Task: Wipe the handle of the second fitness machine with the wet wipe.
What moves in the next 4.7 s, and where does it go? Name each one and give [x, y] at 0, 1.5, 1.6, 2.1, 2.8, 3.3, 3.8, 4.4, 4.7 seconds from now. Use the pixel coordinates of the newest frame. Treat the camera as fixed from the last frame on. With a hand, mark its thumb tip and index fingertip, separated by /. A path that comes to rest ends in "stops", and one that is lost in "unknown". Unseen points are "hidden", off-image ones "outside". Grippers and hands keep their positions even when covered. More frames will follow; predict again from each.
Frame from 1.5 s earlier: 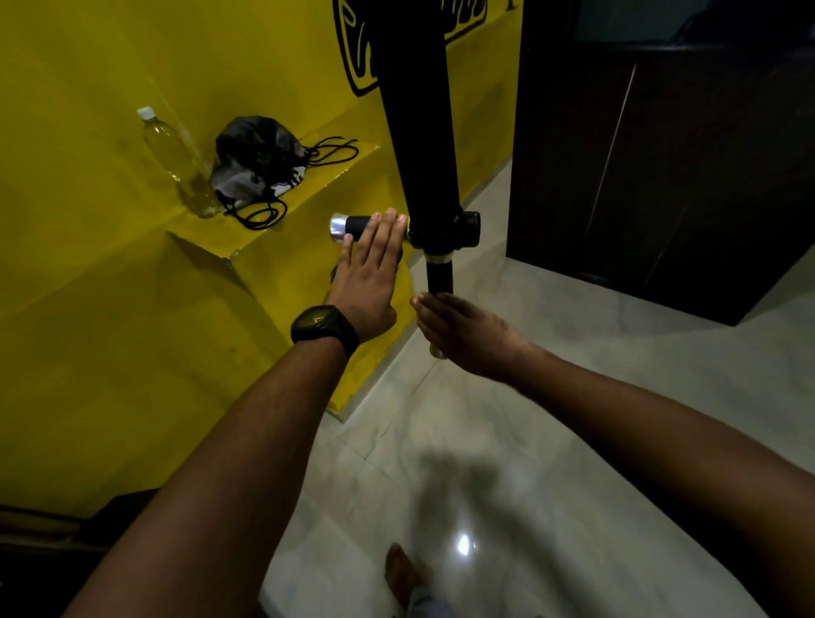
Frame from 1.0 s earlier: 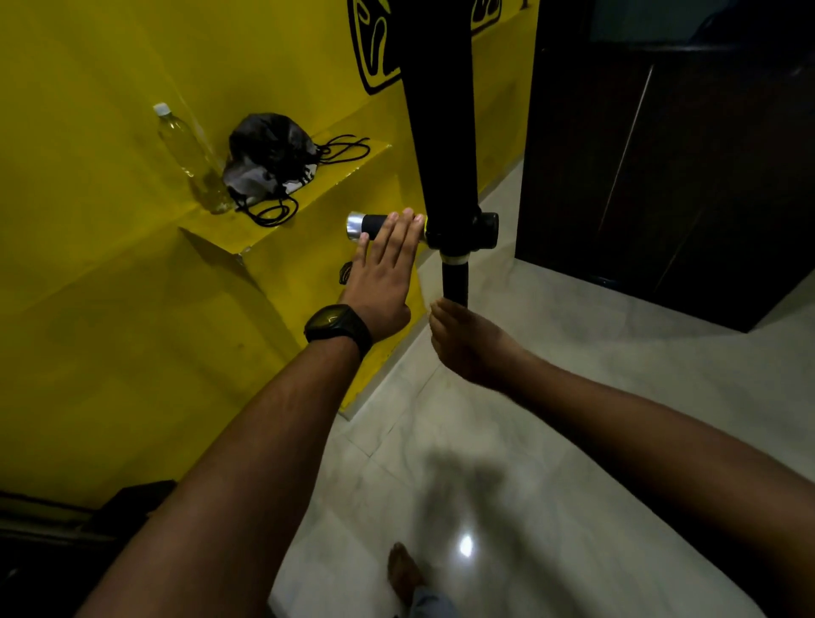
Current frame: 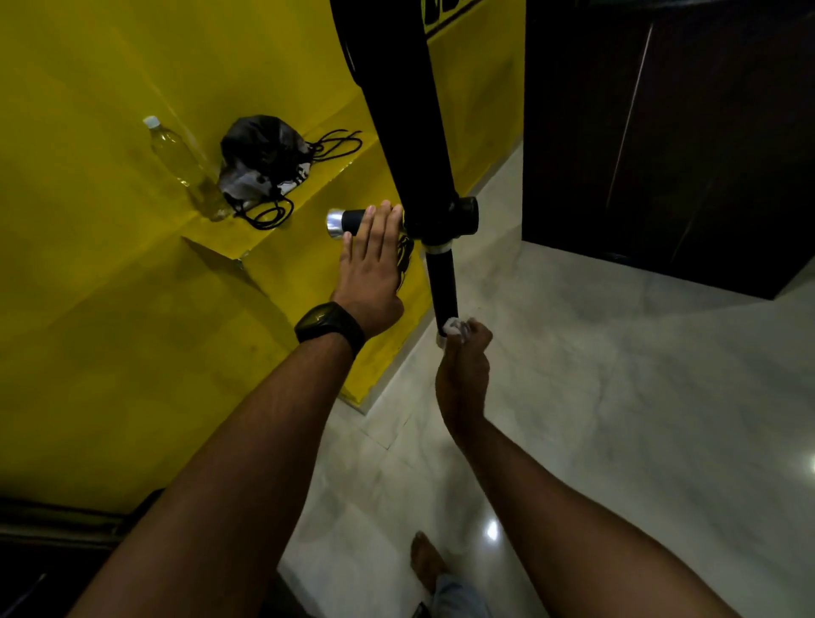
white wet wipe: [456, 329] hidden hidden hidden [456, 292] [453, 309] [448, 319] [459, 293] [452, 300]
right hand: [452, 325]/[462, 320] [444, 273]/[462, 255] [443, 277]/[458, 260] [456, 286]/[441, 281] [461, 307]/[456, 292] [445, 317]/[464, 298] [450, 326]/[464, 311] [459, 294]/[447, 289] [443, 313]/[464, 284]

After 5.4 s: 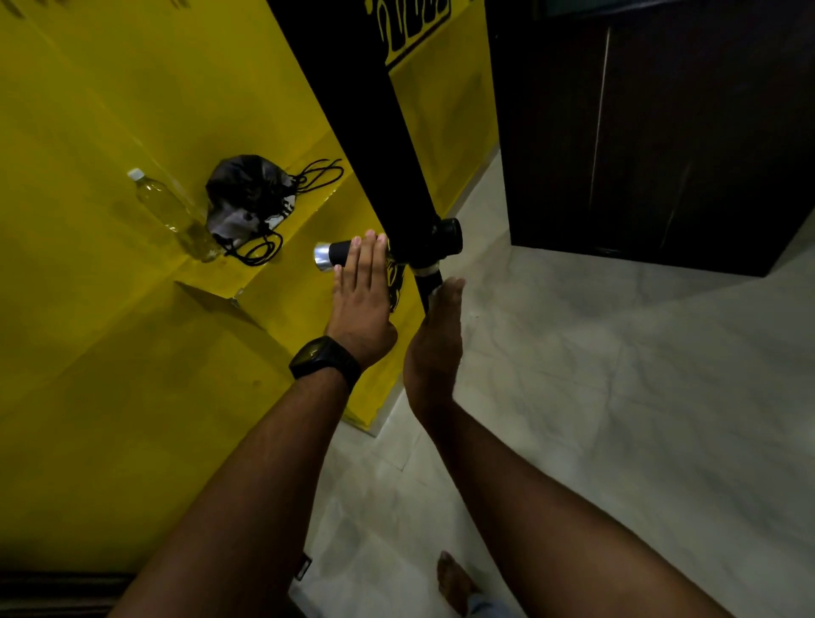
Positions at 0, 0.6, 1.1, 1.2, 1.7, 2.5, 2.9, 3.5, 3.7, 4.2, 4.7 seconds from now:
white wet wipe: [437, 291] [443, 308] [448, 322] [439, 325] [445, 329] [455, 336] [469, 325] [436, 222] hidden hidden hidden
left hand: [378, 317]/[374, 235] [378, 316]/[375, 235] [381, 317]/[378, 235] [378, 316]/[374, 235] [378, 319]/[374, 238] [395, 317]/[382, 235] [444, 324]/[407, 269] [457, 263]/[399, 233] [459, 244]/[394, 214] [456, 228]/[396, 231] [438, 245]/[418, 198]
right hand: [429, 315]/[452, 285] [441, 286]/[428, 298] [445, 341]/[457, 316] [443, 332]/[454, 308] [440, 348]/[451, 329] [451, 334]/[452, 320] [479, 334]/[468, 310] [442, 230]/[430, 208] [408, 241]/[394, 230] [379, 249]/[350, 234] [379, 249]/[348, 224]

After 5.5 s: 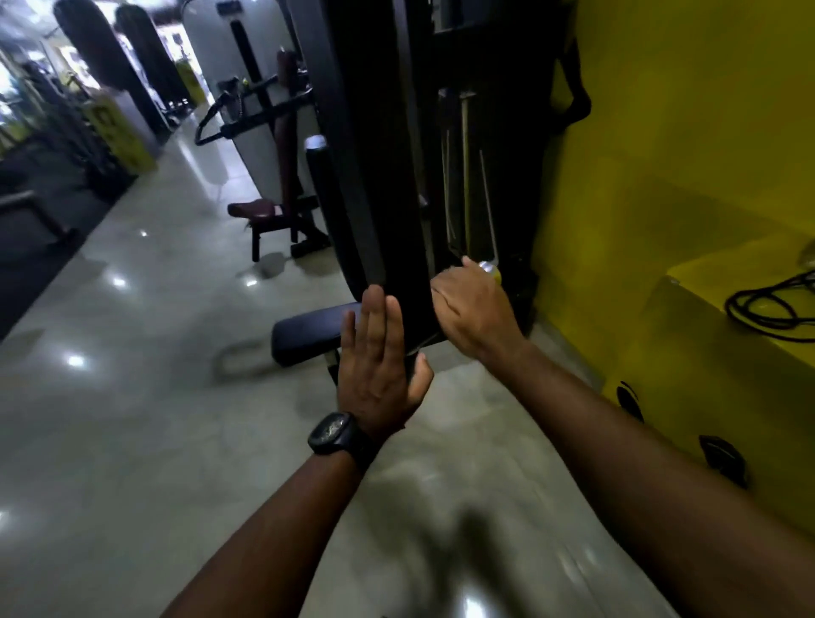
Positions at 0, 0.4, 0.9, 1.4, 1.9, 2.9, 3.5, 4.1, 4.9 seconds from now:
white wet wipe: hidden hidden [462, 282] [444, 328] [455, 299] hidden [435, 289] [451, 283] [452, 277]
left hand: [422, 352]/[388, 292] [424, 348]/[412, 285] [437, 339]/[416, 283] [433, 344]/[416, 284] [440, 344]/[415, 284] [433, 346]/[418, 282] stops
right hand: [437, 282]/[436, 299] [433, 270]/[444, 301] [451, 310]/[473, 283] [466, 291]/[439, 293] [458, 313]/[470, 286] [446, 308]/[423, 293] [459, 308]/[437, 276] [473, 309]/[457, 269] [452, 302]/[452, 291]

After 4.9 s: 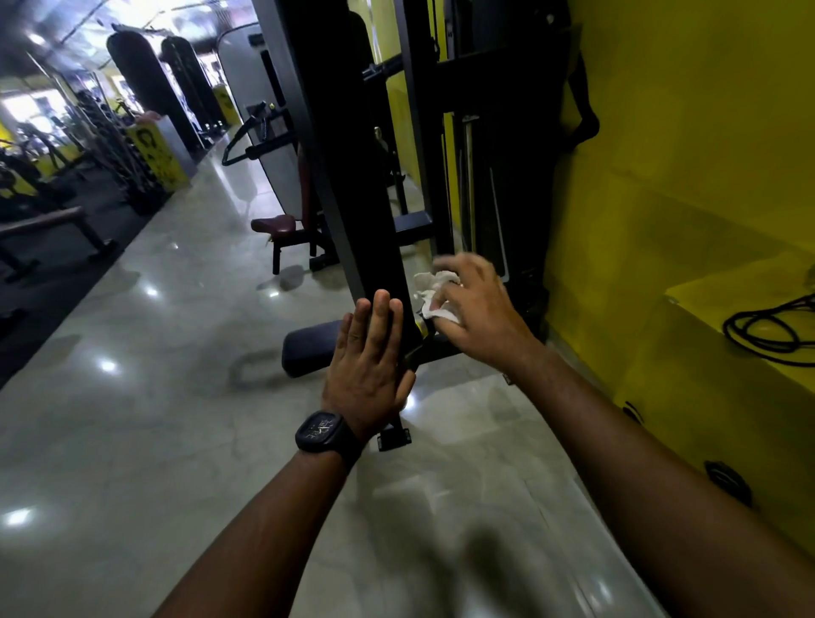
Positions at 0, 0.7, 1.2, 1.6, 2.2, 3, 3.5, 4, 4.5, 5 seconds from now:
white wet wipe: [436, 294] [450, 290] [455, 303] [442, 331] [441, 334] [420, 307] [428, 300] [436, 286] [438, 287] [445, 320]
right hand: [435, 318]/[436, 307] [466, 332]/[439, 291] [461, 347]/[460, 301] [449, 319]/[439, 312] [443, 332]/[432, 318] [435, 340]/[419, 305] [424, 310]/[430, 314] [444, 333]/[432, 290] [435, 335]/[433, 288] [447, 320]/[448, 305]

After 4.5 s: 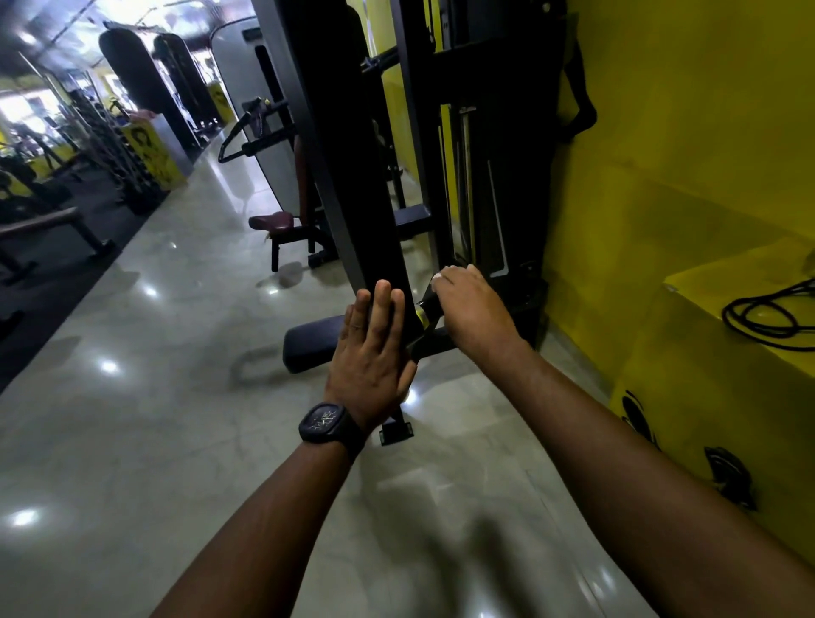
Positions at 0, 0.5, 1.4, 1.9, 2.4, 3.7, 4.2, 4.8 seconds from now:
white wet wipe: [438, 278] [445, 311] [455, 293] [453, 271] [437, 282] [434, 336] [422, 289] [441, 275]
right hand: [436, 326]/[432, 279] [447, 311]/[448, 296] [441, 328]/[446, 294] [447, 334]/[445, 273] [443, 303]/[442, 281] [443, 315]/[431, 308] [441, 335]/[428, 280] [446, 313]/[444, 265]

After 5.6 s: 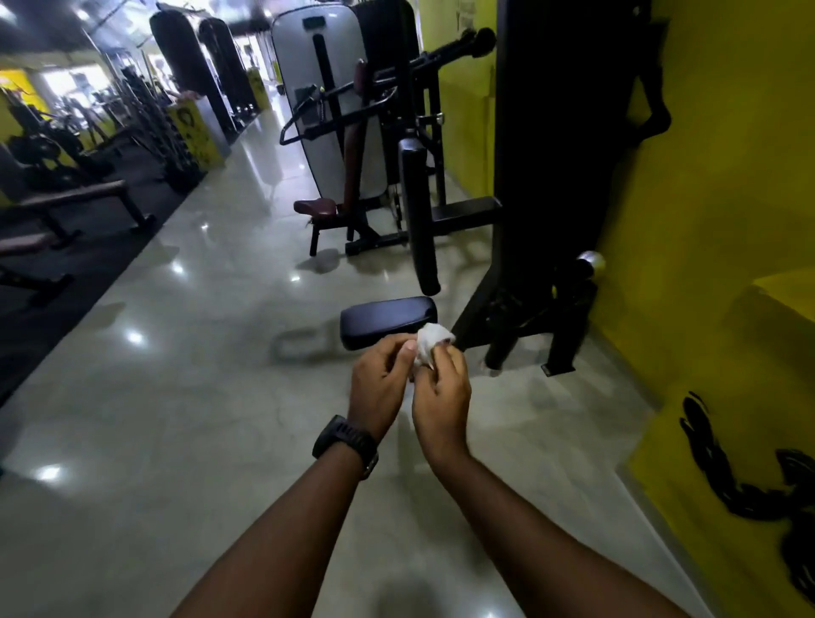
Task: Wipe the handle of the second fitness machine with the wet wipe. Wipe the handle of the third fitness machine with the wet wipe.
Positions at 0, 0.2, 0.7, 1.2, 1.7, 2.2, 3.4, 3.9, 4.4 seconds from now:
white wet wipe: [432, 340] [357, 315] [275, 262] [214, 181] [212, 148] [228, 134] [292, 129] [297, 131] [302, 134]
left hand: [412, 342]/[420, 339] [346, 331]/[355, 324] [254, 255]/[269, 254] [198, 172]/[203, 176] [200, 143]/[202, 138] [219, 124]/[221, 127] [282, 136]/[283, 130] [286, 148]/[288, 136] [287, 154]/[284, 134]
right hand: [422, 363]/[427, 345] [355, 338]/[359, 316] [275, 267]/[284, 252] [219, 175]/[222, 177] [214, 148]/[211, 137] [228, 133]/[235, 129] [293, 128]/[295, 123] [290, 137]/[296, 142] [285, 139]/[294, 143]

